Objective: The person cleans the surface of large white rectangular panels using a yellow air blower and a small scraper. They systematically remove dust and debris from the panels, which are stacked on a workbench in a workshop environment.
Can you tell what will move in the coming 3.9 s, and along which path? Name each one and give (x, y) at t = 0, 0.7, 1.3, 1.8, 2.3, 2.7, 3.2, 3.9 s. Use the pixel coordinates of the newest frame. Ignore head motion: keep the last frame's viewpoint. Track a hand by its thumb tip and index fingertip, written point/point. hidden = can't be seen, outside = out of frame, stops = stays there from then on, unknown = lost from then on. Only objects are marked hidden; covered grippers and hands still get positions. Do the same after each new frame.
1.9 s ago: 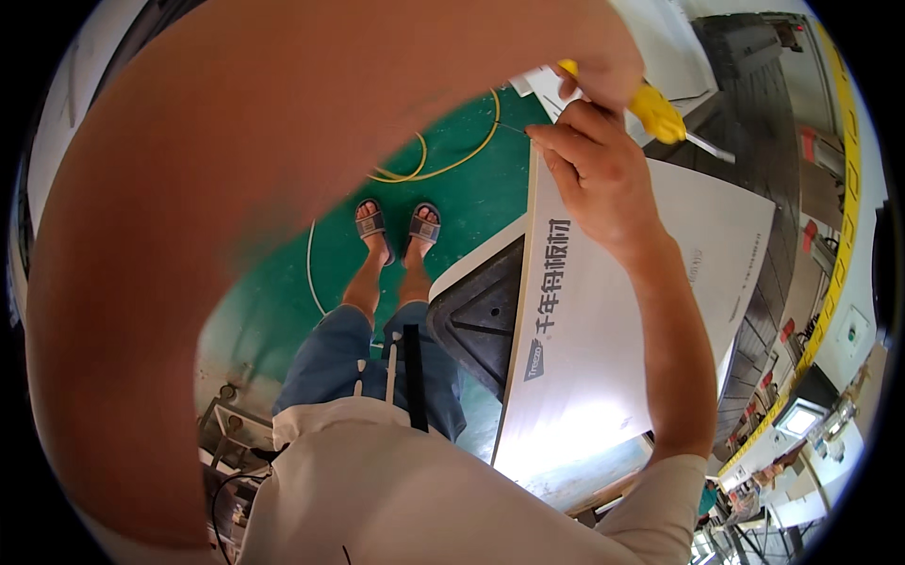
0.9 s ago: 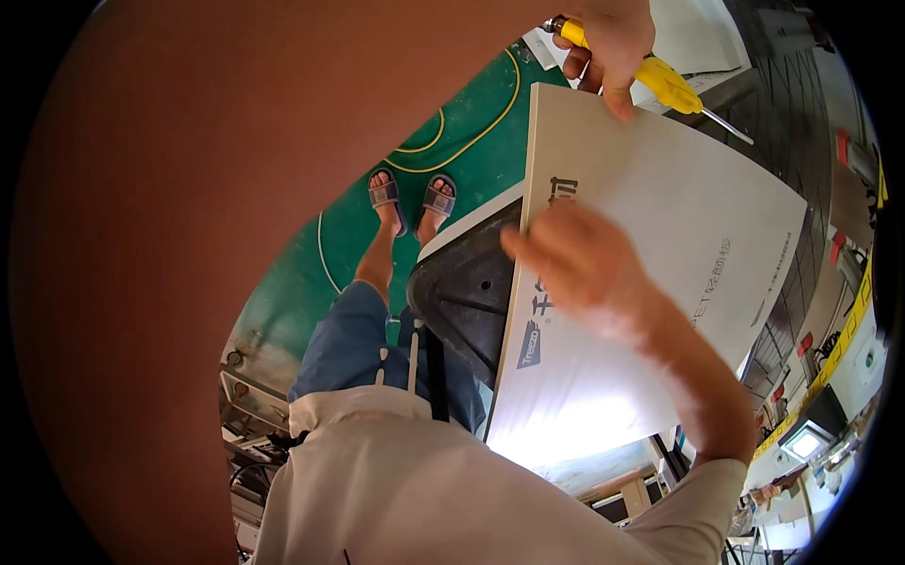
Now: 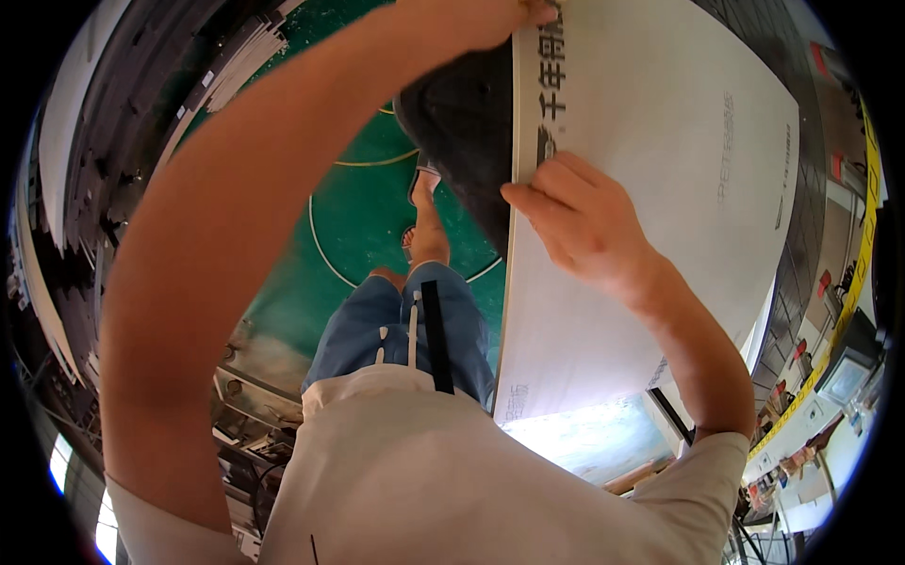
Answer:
yellow air blow gun with hose: hidden (568, 98) (473, 313) (432, 393) (491, 453) (517, 412) (537, 432) (634, 369)
small metal scraper blade: (501, 188) (517, 221) (487, 438) (558, 299) (517, 379) (491, 421) (590, 412) (490, 436)
large white printed panel: (651, 198) (641, 280) (631, 277) (643, 274) (643, 274) (636, 349) (617, 393) (631, 369)
left hand: (546, 11)/(484, 3) (520, 139)/(479, 118) (531, 161)/(478, 126) (454, 408)/(438, 391) (501, 436)/(501, 432) (531, 403)/(512, 397) (548, 418)/(537, 412) (661, 364)/(668, 345)
right hand: (541, 219)/(519, 195) (540, 238)/(526, 226) (504, 442)/(498, 442) (571, 321)/(574, 300) (497, 412)/(495, 415) (505, 414)/(499, 420) (607, 400)/(594, 413) (504, 430)/(502, 430)

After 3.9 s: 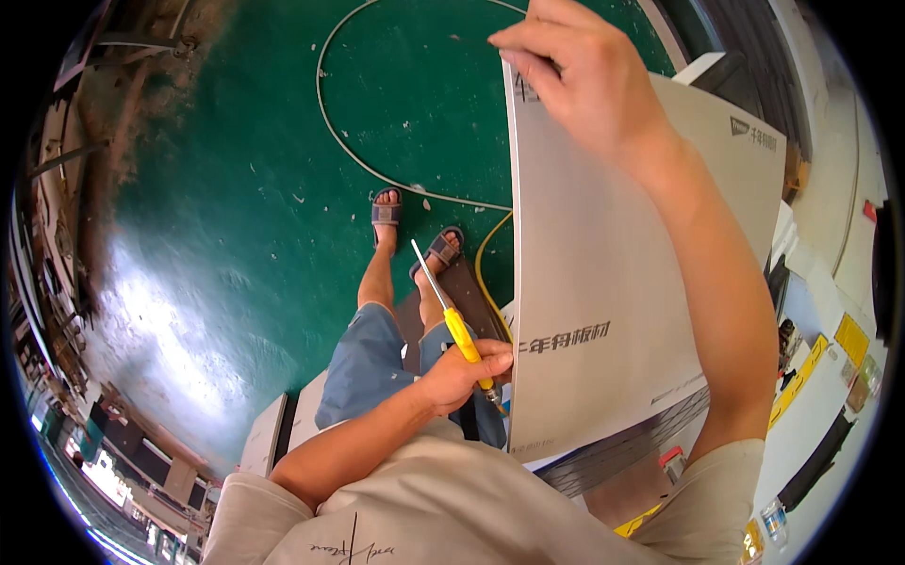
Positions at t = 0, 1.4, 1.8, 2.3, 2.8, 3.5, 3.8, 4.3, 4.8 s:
yellow air blow gun with hose: (460, 332) (474, 200) (497, 201) (518, 265) (533, 315) (545, 282) (548, 273) (449, 296) (421, 276)
small metal scraper blade: (491, 42) (530, 264) (503, 336) (486, 444) (524, 422) (577, 410) (595, 405) (622, 397) (680, 380)
large white printed panel: (636, 254) (654, 270) (640, 276) (638, 304) (640, 358) (631, 321) (636, 319) (662, 311) (622, 270)
left hand: (505, 357)/(522, 355) (516, 241)/(533, 240) (603, 183)/(568, 174) (619, 185)/(573, 186) (546, 353)/(533, 345) (559, 323)/(541, 311) (560, 316)/(543, 304) (475, 322)/(459, 318) (450, 304)/(423, 284)
right hand: (511, 65)/(516, 61) (568, 284)/(558, 275) (538, 349)/(532, 341) (509, 449)/(503, 443) (535, 429)/(536, 426) (516, 413)/(516, 410) (498, 432)/(491, 426) (616, 406)/(624, 401) (677, 391)/(681, 388)

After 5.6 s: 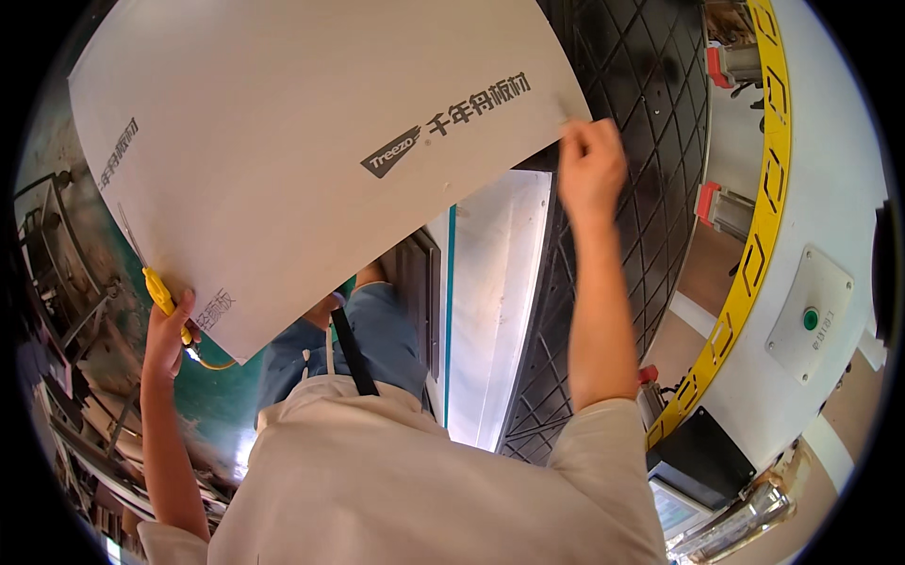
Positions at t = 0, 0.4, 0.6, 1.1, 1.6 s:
yellow air blow gun with hose: (160, 291) (163, 278) (162, 280) (166, 265) (176, 248)
small metal scraper blade: (566, 112) (584, 107) (498, 133) (523, 137) (246, 335)
large white printed panel: (304, 120) (298, 121) (289, 126) (275, 136) (248, 152)
left hand: (187, 289)/(189, 292) (193, 281)/(193, 286) (194, 279)/(196, 286) (198, 273)/(204, 277) (208, 270)/(214, 261)
right hand: (564, 139)/(562, 129) (576, 128)/(577, 123) (504, 164)/(504, 160) (516, 159)/(521, 153) (260, 347)/(257, 344)

